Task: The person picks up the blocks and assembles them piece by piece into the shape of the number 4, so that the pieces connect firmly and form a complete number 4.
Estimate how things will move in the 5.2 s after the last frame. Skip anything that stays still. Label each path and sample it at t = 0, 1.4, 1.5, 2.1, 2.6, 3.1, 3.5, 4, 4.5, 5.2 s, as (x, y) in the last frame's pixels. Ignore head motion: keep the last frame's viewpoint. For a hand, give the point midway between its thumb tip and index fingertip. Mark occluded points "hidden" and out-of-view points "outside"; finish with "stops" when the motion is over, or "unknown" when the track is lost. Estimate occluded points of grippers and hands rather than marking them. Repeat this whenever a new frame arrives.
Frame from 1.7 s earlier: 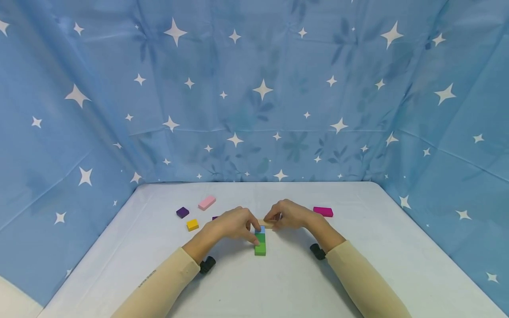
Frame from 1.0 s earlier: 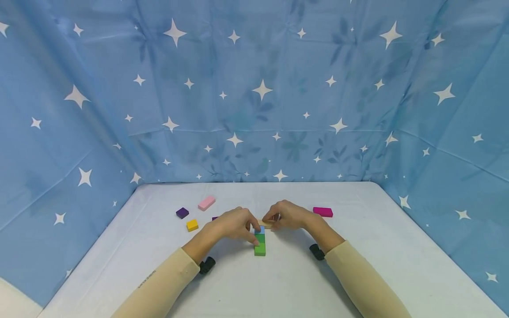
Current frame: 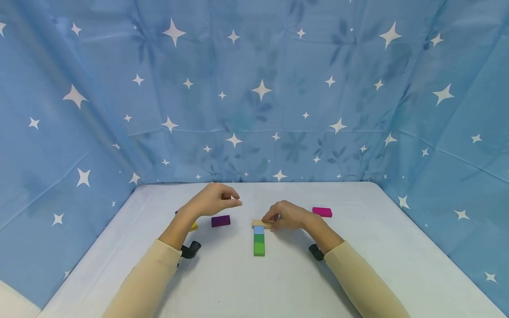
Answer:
long purple block: (221, 221) (222, 221) (222, 221) (225, 220) (231, 221) (235, 222) (238, 223) (241, 223) stops
left hand: (244, 205) (226, 222) (226, 222) (229, 221) (235, 222) (240, 222) (242, 223) (245, 224) stops

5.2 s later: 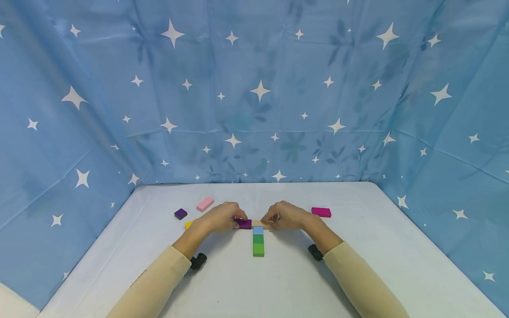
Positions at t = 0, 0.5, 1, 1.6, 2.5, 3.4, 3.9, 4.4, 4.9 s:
small yellow block: (189, 225) (189, 225) (189, 225) (189, 225) (193, 224) (206, 219) (217, 218) (220, 218) (224, 218)
left hand: (245, 225) (242, 217) (215, 217) (199, 223) (196, 226) (210, 221) (222, 220) (223, 219) (228, 219)

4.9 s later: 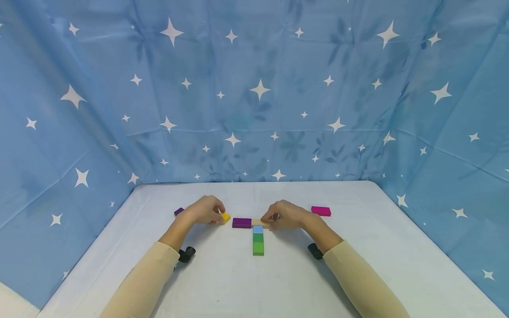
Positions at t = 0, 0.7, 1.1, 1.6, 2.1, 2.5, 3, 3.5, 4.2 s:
left hand: (228, 218) (231, 218) (232, 218) (233, 217) (234, 217) (234, 218) (232, 215) (227, 208) (215, 200)

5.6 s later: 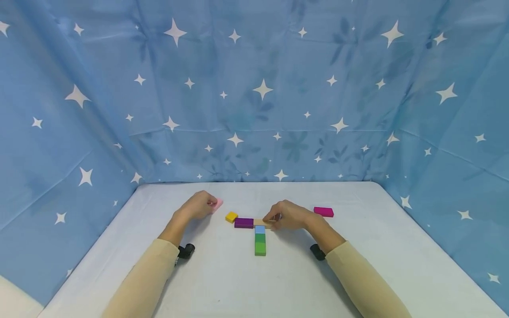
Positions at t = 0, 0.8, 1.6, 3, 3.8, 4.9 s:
long light pink block: (216, 205) (232, 201) (235, 204) (241, 207) stops
left hand: (218, 208) (235, 201) (238, 204) (244, 207) stops

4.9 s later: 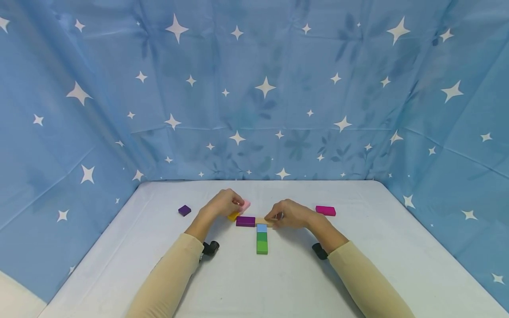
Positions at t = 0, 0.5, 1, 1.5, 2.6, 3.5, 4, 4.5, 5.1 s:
small dark purple square block: (185, 210) (185, 210) (185, 210) (185, 210) (185, 211) (194, 207) (200, 206) (208, 204) (215, 204)
left hand: (247, 207) (243, 202) (227, 194) (209, 193) (193, 209) (196, 207) (202, 206) (211, 203) (220, 202)

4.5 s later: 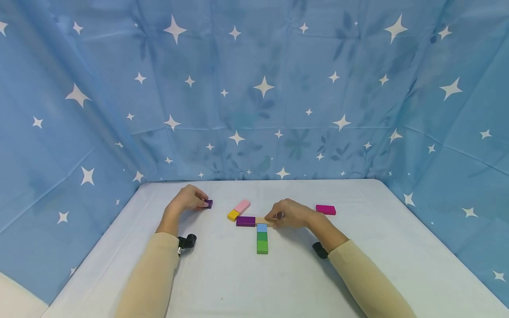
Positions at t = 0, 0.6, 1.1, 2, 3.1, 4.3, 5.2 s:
small dark purple square block: (208, 204) (215, 204) (226, 200) (242, 195) (249, 197) stops
left hand: (211, 203) (220, 203) (230, 199) (247, 194) (255, 195) stops

